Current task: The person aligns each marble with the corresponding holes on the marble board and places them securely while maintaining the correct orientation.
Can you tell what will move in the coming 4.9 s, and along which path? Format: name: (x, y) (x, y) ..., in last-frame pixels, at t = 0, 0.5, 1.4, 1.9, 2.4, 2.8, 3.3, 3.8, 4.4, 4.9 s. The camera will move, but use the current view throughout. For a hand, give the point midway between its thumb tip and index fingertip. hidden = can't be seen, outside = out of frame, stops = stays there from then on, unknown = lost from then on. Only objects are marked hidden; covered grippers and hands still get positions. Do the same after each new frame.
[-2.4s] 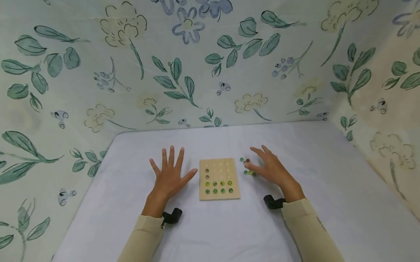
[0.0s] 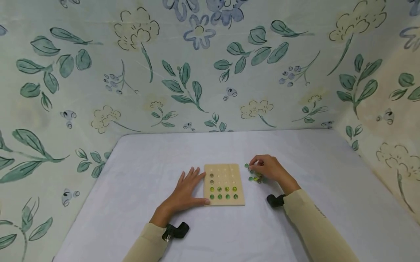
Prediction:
dark green glass marble: (250, 167) (249, 167) (250, 167) (250, 166) (248, 166) (242, 164) (232, 162) (223, 165) (217, 165) (213, 165)
right hand: (254, 167) (253, 167) (253, 168) (254, 167) (252, 167) (245, 164) (236, 163) (227, 166) (221, 166) (217, 166)

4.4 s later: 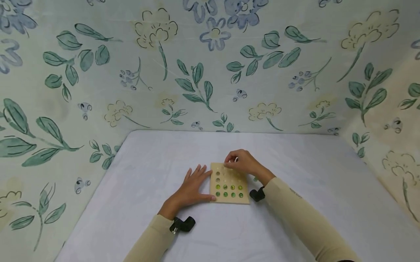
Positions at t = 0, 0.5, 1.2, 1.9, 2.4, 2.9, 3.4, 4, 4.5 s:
right hand: (228, 165) (224, 165) (222, 166) (221, 168) (221, 168) (224, 166) (233, 164) (240, 166) (247, 171)

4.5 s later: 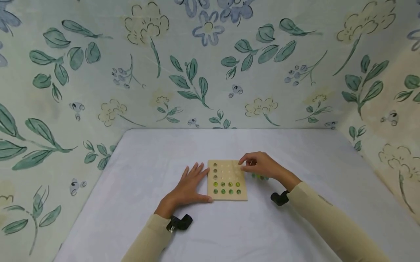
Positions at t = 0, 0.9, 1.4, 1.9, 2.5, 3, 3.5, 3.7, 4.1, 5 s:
right hand: (243, 168) (258, 173) (264, 174) (267, 177) (267, 179) (267, 180) (267, 180) (266, 181) (266, 180) (265, 177)

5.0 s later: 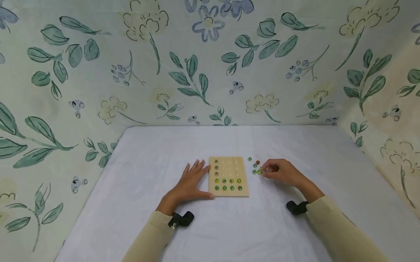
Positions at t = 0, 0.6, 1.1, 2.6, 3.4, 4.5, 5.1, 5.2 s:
brownish green glass marble: (262, 172) (253, 169) (244, 168) (226, 171) stops
right hand: (267, 174) (257, 171) (247, 170) (230, 172) (227, 174) (227, 173) stops

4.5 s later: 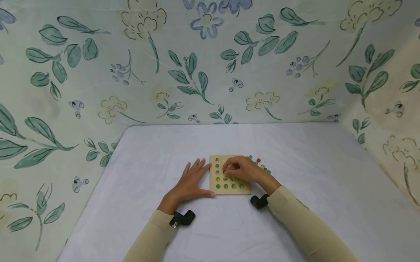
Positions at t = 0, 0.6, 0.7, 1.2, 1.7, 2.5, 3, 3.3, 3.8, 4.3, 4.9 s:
right hand: (227, 172) (228, 169) (229, 169) (234, 168) (242, 167) (259, 162) (269, 163) (270, 164) (271, 167) (271, 168) (270, 170)

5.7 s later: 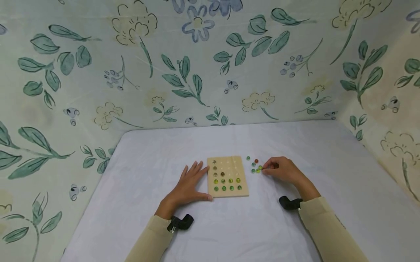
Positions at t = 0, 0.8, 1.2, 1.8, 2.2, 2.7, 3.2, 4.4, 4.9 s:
dark red glass marble: (263, 168) (263, 167) (258, 166) (247, 166) (241, 168) (234, 170) (230, 172) stops
right hand: (268, 171) (267, 169) (263, 167) (251, 168) (245, 169) (238, 171) (234, 174) stops

